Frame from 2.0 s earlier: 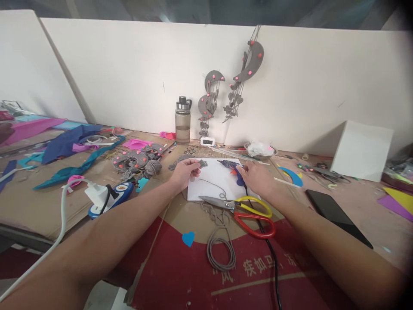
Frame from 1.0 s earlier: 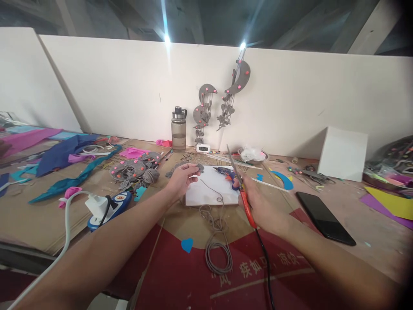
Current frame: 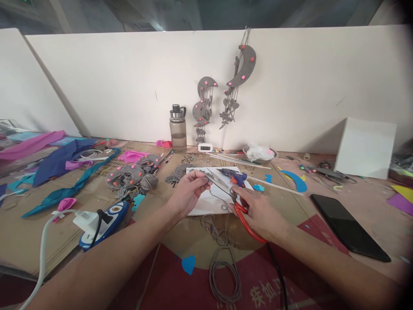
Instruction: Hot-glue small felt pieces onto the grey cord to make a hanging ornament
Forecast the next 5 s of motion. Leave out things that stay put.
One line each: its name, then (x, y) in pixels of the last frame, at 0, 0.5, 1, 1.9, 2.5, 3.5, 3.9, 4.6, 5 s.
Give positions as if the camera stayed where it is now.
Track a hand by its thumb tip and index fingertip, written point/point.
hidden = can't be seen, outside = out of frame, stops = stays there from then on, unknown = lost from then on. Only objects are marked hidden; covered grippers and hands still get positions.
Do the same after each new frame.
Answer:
right hand: (232, 206)/(230, 190) (233, 207)/(231, 192) (233, 207)/(230, 193) (235, 207)/(232, 194) (234, 204)/(233, 189) (246, 202)/(240, 189) (246, 203)/(239, 189) (246, 204)/(238, 191) (243, 201)/(239, 185)

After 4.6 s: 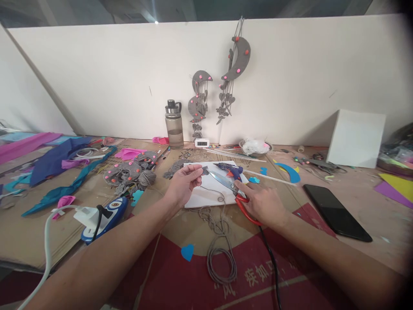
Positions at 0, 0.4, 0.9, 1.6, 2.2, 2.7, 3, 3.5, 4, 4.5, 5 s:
small grey and blue felt piece: (205, 171) (202, 170) (205, 172) (205, 174) (205, 173) (204, 173) (202, 172) (201, 174) (202, 174) (206, 178) (206, 179)
left hand: (203, 171)/(201, 168) (202, 169)/(200, 169) (204, 170)/(202, 170) (205, 172)/(200, 168) (204, 172)/(200, 170) (203, 173)/(199, 169) (201, 172)/(199, 170) (203, 172)/(200, 172) (204, 170)/(199, 165) (209, 178)/(204, 167) (208, 178)/(204, 167)

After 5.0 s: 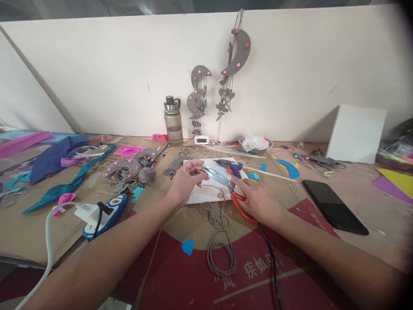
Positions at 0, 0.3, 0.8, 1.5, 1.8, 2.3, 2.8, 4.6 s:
scissors with red and yellow handles: (232, 187) (233, 187) (234, 184) (238, 183) (245, 181) (274, 176) (285, 189) (291, 205)
small grey and blue felt piece: (206, 176) (206, 177) (205, 171) (202, 168) (198, 164) (197, 164) (194, 162) (195, 171)
left hand: (208, 175)/(203, 164) (209, 175)/(204, 164) (207, 173)/(204, 168) (204, 169)/(201, 168) (197, 163)/(194, 164) (196, 163)/(196, 163) (197, 164)/(191, 161) (198, 171)/(195, 170)
right hand: (238, 195)/(231, 180) (238, 194)/(232, 180) (235, 191)/(233, 178) (238, 189)/(236, 176) (243, 183)/(242, 172) (268, 177)/(276, 171) (281, 192)/(285, 186) unknown

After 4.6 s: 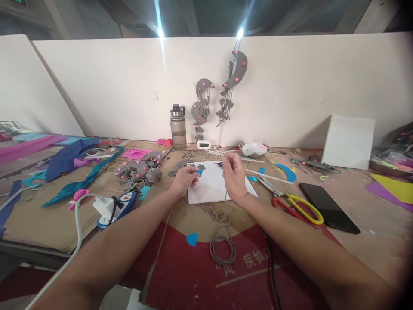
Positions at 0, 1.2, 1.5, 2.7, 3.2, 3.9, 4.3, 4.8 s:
blue hot glue gun: (221, 164) (221, 164) (221, 164) (235, 167) (229, 163) (225, 168) (221, 171) (220, 172)
small grey and blue felt piece: (199, 172) (206, 173) (205, 173) (206, 179) (201, 173) (200, 169) stops
left hand: (202, 172)/(198, 171) (211, 175)/(207, 175) (208, 174)/(204, 174) (206, 180)/(206, 181) (204, 174)/(202, 174) (201, 171)/(198, 172) stops

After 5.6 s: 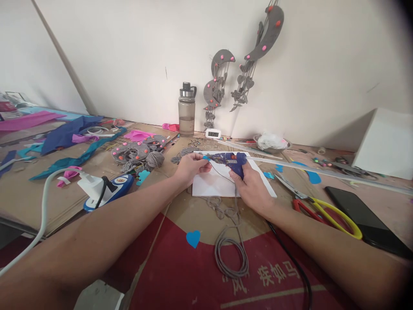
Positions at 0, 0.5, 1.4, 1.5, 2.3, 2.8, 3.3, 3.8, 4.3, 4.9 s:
blue hot glue gun: (234, 161) (237, 160) (251, 163) stops
small grey and blue felt piece: (206, 158) (207, 158) (212, 156) (212, 156) (212, 157) (215, 159) stops
left hand: (210, 160)/(205, 160) (211, 160)/(205, 159) (216, 158)/(209, 160) (216, 158)/(209, 160) (215, 158)/(211, 159) (217, 161)/(215, 161) (219, 162)/(214, 161) (218, 162)/(214, 164) stops
right hand: (232, 171)/(233, 161) (235, 169)/(235, 160) (232, 162)/(232, 158) (223, 165)/(225, 157) (223, 156)/(222, 157) (223, 159)/(221, 161) (222, 160)/(220, 162) (221, 160)/(220, 163) (222, 160)/(222, 163) (221, 157)/(224, 168)

